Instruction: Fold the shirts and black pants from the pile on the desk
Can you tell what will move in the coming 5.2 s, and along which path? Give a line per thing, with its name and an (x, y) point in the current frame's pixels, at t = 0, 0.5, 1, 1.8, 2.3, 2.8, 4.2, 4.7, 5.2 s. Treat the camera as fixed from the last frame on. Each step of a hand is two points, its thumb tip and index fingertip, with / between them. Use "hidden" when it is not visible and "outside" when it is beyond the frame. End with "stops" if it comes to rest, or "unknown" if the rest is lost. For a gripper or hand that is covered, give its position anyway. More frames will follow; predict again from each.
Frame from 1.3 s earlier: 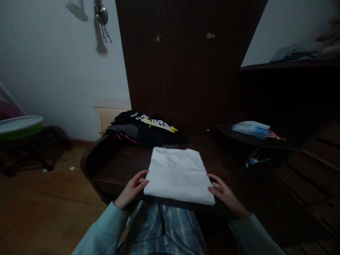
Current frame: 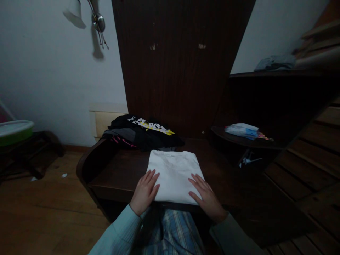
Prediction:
folded white shirt: (174, 175) (174, 175) (175, 176) (200, 177) (208, 176) (212, 165) (205, 151) stops
left hand: (157, 185)/(159, 174) (157, 186)/(156, 172) (161, 190)/(159, 174) (155, 184)/(157, 174) (156, 185)/(158, 175) (155, 185)/(157, 176) (155, 172)/(158, 168) (152, 155)/(152, 149) (151, 157)/(150, 150)
right hand: (191, 191)/(189, 179) (190, 193)/(189, 180) (191, 194)/(189, 180) (221, 189)/(219, 179) (203, 201)/(205, 184) (206, 180)/(205, 171) (196, 162)/(197, 155) (176, 141)/(174, 138) (166, 136)/(164, 134)

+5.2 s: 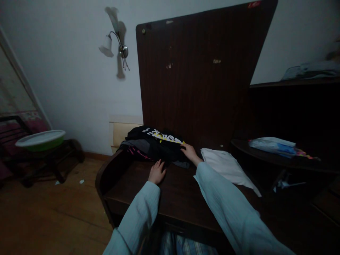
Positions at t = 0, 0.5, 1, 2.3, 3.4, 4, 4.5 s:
black T-shirt with yellow and white print: (164, 140) (174, 160) (182, 169) (183, 169) (186, 173) (183, 171) (172, 168)
left hand: (165, 170)/(164, 162) (164, 170)/(163, 168) (158, 171)/(160, 175) (150, 167)/(155, 166) (172, 176)/(177, 167) (186, 187)/(187, 168) (172, 171)/(173, 174)
right hand: (181, 149)/(179, 146) (197, 154)/(196, 155) (211, 167)/(208, 167) (211, 168)/(207, 167) (214, 165)/(204, 163) (208, 167)/(201, 160) (203, 168)/(201, 166)

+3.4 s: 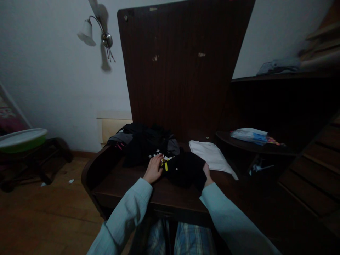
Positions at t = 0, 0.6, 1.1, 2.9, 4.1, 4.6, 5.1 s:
black T-shirt with yellow and white print: (170, 164) (166, 161) (158, 159) (172, 176) (176, 185) (175, 186) (177, 183)
left hand: (160, 168)/(165, 159) (173, 176)/(174, 159) (161, 163)/(161, 166) (150, 165)/(151, 165) (159, 165)/(161, 162) (151, 162)/(153, 160) (156, 155)/(160, 154)
right hand: (198, 155)/(190, 154) (192, 157)/(187, 152) (188, 158)/(187, 157) (208, 157)/(205, 157) (197, 160)/(196, 156) (193, 162)/(190, 161) (206, 158)/(204, 156)

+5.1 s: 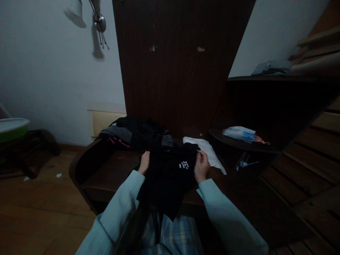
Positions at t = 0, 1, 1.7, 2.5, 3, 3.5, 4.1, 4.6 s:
black T-shirt with yellow and white print: (169, 177) (170, 185) (175, 192) (171, 198) (175, 193) (174, 198) stops
left hand: (150, 150)/(154, 149) (164, 159)/(167, 154) (162, 167)/(165, 167) (142, 159)/(143, 160) (141, 151)/(140, 150) (139, 152)/(137, 152) (137, 156)/(138, 155) (139, 159)/(139, 156)
right hand: (198, 154)/(196, 152) (171, 168)/(169, 163) (197, 154)/(194, 154) (193, 175)/(195, 173) (203, 150)/(205, 151) (191, 158)/(193, 154) (195, 155)/(192, 155) (198, 154)/(194, 153)

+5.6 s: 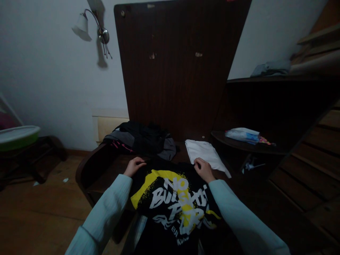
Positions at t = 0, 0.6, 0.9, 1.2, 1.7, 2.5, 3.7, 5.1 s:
black T-shirt with yellow and white print: (176, 203) (176, 204) (177, 203) (176, 203) (176, 204) (175, 203) (174, 204) (177, 188)
left hand: (146, 163)/(144, 164) (142, 161)/(141, 160) (141, 166)/(143, 163) (149, 167)/(154, 162) (148, 169)/(153, 164) (149, 163)/(150, 162) (150, 165)/(151, 165) (133, 131)/(132, 135)
right hand: (196, 164)/(194, 166) (201, 158)/(199, 163) (191, 163)/(195, 168) (192, 163)/(191, 163) (192, 166)/(191, 167) (194, 163)/(189, 161) (195, 162)/(192, 162) (222, 121)/(226, 133)

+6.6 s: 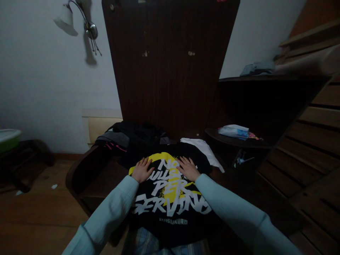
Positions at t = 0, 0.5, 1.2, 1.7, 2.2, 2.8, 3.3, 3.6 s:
black T-shirt with yellow and white print: (170, 186) (169, 196) (165, 200) (164, 201) (162, 203) (161, 202) stops
left hand: (153, 168)/(152, 160) (151, 170)/(147, 173) (148, 170)/(146, 170) (148, 172)/(147, 171) (148, 172)/(148, 162) (147, 172)/(147, 167) (124, 173)/(120, 165) (117, 172)/(112, 173)
right hand: (177, 167)/(176, 160) (178, 163)/(178, 164) (154, 173)/(156, 175) (152, 178)/(155, 181) (151, 178)/(154, 181) (147, 168)/(144, 162) unknown

